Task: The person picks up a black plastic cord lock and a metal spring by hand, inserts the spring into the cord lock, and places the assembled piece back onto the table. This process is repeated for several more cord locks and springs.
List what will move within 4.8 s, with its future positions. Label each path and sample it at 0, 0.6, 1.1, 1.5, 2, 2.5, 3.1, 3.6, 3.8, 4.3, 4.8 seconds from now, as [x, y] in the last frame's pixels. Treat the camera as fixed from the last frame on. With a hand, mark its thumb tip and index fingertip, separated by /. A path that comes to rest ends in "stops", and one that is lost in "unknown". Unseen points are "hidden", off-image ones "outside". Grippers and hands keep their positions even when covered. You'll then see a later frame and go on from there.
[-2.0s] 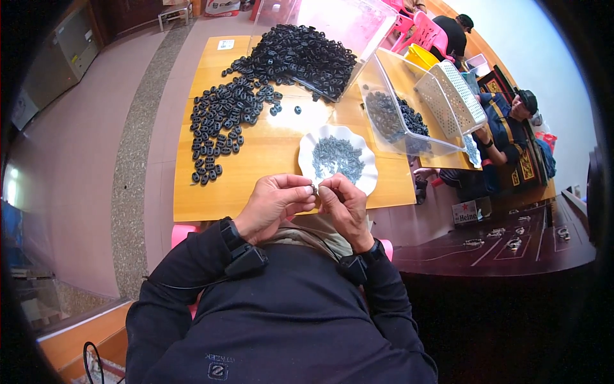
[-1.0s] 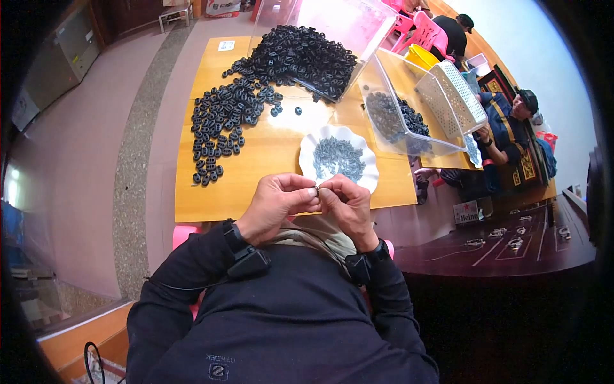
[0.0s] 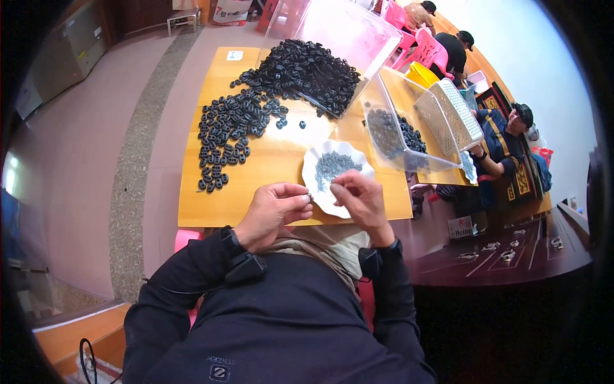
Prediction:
black plastic cord lock insert: [310, 198] [295, 189] [292, 189] [299, 200] [301, 204] stops
black oval cord lock housing: [302, 125] [302, 121] [319, 167] [320, 196] [315, 202] [320, 200] [317, 201] [312, 203] [312, 203] [307, 205] [306, 205]
small metal spring: [313, 196] [299, 188] [295, 187] [304, 198] [304, 202] stops
left hand: [306, 197]/[308, 194] [290, 190]/[290, 187] [287, 190]/[288, 186] [294, 198]/[295, 195] [294, 202]/[296, 199] [293, 200]/[294, 197] [293, 200]/[294, 198] stops
right hand: [331, 188]/[331, 186] [306, 124]/[308, 120] [321, 173]/[318, 161] [318, 206]/[317, 190] [313, 210]/[312, 194] [319, 207]/[317, 194] [320, 204]/[316, 193] [311, 210]/[310, 195] [310, 210]/[309, 195] [305, 212]/[304, 197] [303, 213]/[303, 197]

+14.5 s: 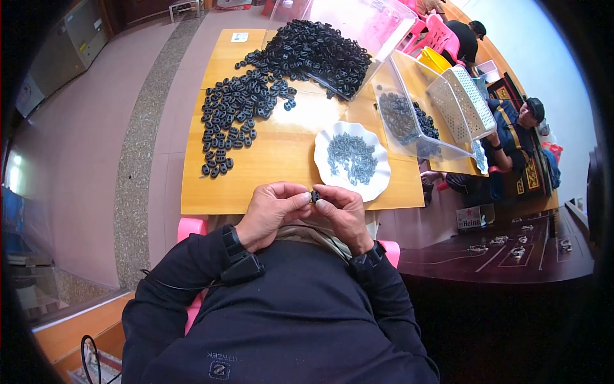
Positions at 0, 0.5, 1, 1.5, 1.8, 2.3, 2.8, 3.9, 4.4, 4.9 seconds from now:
left hand: [304, 194]/[306, 194] [306, 195]/[309, 193] [310, 198]/[311, 196] [307, 192]/[314, 194] [309, 197]/[315, 195] [311, 200]/[316, 199] [310, 200]/[312, 199] [290, 182]/[291, 185] [292, 176]/[292, 177] [297, 169]/[298, 170]
right hand: [318, 203]/[314, 186] [319, 203]/[315, 187] [319, 205]/[315, 189] [319, 204]/[314, 187] [320, 207]/[316, 190] [320, 206]/[313, 190] [322, 204]/[316, 188] [448, 128]/[452, 124] [352, 127]/[352, 119] [332, 119]/[332, 113]

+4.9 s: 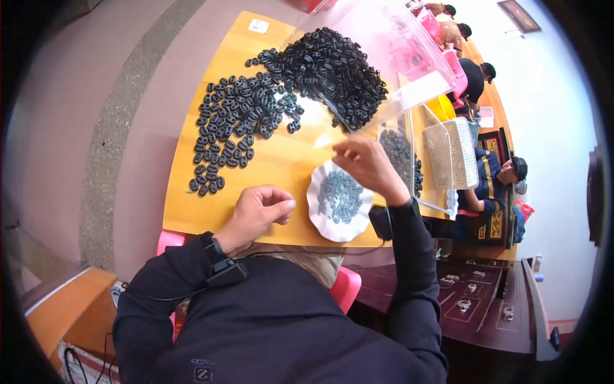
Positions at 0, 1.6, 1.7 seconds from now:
right hand: [338, 159]/[339, 150] [308, 126]/[306, 123] [308, 126]/[307, 123]

